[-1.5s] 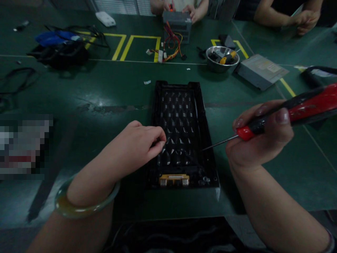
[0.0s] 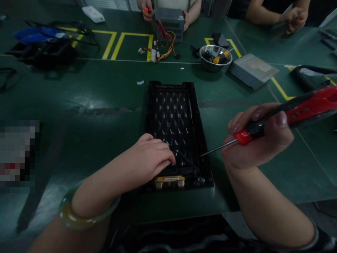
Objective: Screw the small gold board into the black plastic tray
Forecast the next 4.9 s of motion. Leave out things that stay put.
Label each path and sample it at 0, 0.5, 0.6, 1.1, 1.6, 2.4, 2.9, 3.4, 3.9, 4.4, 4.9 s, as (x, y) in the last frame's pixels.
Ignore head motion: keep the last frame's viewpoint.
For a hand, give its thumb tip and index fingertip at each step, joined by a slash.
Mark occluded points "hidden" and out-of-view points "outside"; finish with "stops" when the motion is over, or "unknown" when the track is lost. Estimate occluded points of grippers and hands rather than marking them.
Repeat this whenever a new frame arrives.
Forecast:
red and black screwdriver: (279, 118) (253, 129) (256, 127) (246, 127) (237, 121) (239, 119) (238, 119) (234, 117) (234, 117) (224, 116) (225, 114)
left hand: (170, 160)/(174, 165) (170, 163)/(172, 164) (169, 165)/(172, 168) (173, 183)/(171, 183) (170, 180)/(166, 183) (156, 178)/(154, 183) (157, 179)/(154, 183) (155, 178)/(159, 182) (166, 168)/(168, 168) (176, 171)/(168, 175) (174, 182)/(168, 184)
right hand: (279, 114)/(256, 120) (239, 131)/(230, 136) (244, 127)/(233, 134) (235, 129)/(226, 137) (239, 116)/(225, 125) (236, 117)/(226, 126) (236, 117)/(224, 125) (228, 116)/(219, 121) (229, 112)/(222, 117) (211, 117)/(213, 114) (209, 117)/(212, 114)

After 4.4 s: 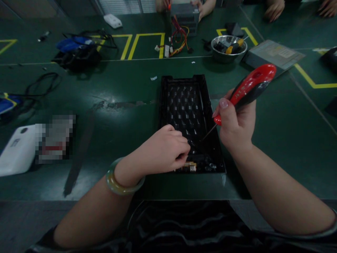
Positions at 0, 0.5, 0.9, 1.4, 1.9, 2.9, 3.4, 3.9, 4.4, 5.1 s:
red and black screwdriver: (236, 98) (237, 97) (237, 97) (237, 97) (234, 100) (230, 106) (231, 102) (232, 100) stops
small gold circuit board: (186, 166) (186, 165) (182, 138) (189, 147) (188, 147) (184, 148) (186, 148) (188, 145) (189, 168) (190, 168)
left hand: (187, 155)/(180, 159) (185, 164)/(181, 166) (180, 141)/(175, 144) (192, 168)/(190, 170) (192, 165)/(190, 168) (182, 149)/(179, 148) (185, 147)/(184, 144) (186, 142)/(183, 143) (184, 164)/(183, 168) (185, 163)/(183, 166)

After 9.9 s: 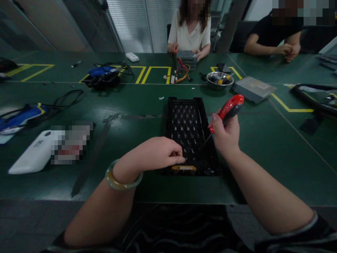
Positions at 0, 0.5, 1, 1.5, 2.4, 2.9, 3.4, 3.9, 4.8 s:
small gold circuit board: (184, 169) (190, 168) (190, 169) (190, 169) (191, 169) (191, 167) (191, 168) (190, 170) (192, 170)
left hand: (185, 160)/(178, 163) (184, 165)/(182, 168) (184, 166)/(184, 169) (184, 165)/(187, 169) (189, 167)/(192, 167) (184, 165)/(192, 167) (182, 165)/(182, 167) stops

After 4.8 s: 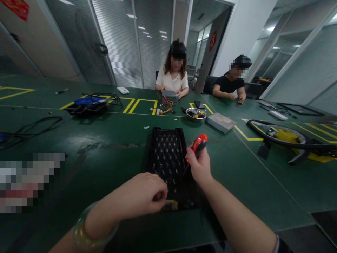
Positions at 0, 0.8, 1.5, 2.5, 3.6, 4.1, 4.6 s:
red and black screwdriver: (194, 148) (194, 149) (195, 148) (195, 147) (175, 169) (154, 140) (158, 144)
small gold circuit board: (170, 204) (165, 204) (166, 204) (166, 202) (158, 205) stops
left hand: (160, 200)/(162, 203) (163, 203)/(164, 202) (161, 201)/(159, 203) (162, 201)/(160, 203) (162, 165)/(168, 161) (150, 150)/(149, 150) (152, 154)/(152, 149)
right hand: (188, 149)/(190, 149) (188, 149)/(190, 149) (187, 148)/(190, 149) (187, 148)/(190, 148) (162, 183)/(167, 155) (164, 198)/(165, 197) (165, 200)/(167, 202)

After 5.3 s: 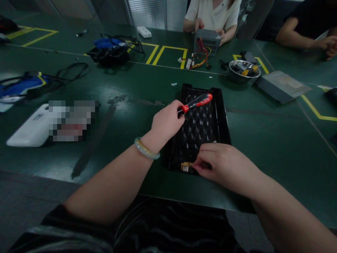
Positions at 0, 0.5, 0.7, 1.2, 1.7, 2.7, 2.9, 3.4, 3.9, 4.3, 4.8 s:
red and black screwdriver: (192, 105) (192, 105) (192, 105) (215, 112) (245, 118) (249, 122) (257, 127) (255, 123) (246, 125) stops
small gold circuit board: (190, 167) (188, 167) (189, 168) (195, 169) (195, 169) (195, 169) (195, 169) (197, 169) (200, 170) (198, 170) (196, 170)
left hand: (182, 115)/(183, 110) (181, 115)/(183, 110) (181, 115)/(184, 110) (201, 122)/(204, 111) (187, 144)/(186, 144) (187, 162)/(183, 160) (191, 159)/(186, 158) (202, 162)/(204, 167) (204, 167)/(200, 170) (201, 167)/(199, 170) (188, 150)/(194, 150)
right hand: (197, 166)/(200, 168) (194, 166)/(198, 168) (194, 166)/(199, 167) (214, 126)/(210, 117) (235, 110)/(230, 111) (235, 115)/(230, 120) (237, 119)/(233, 126) (236, 116)/(233, 123) (229, 118)/(227, 124) (229, 120)/(227, 124) (227, 121)/(226, 125)

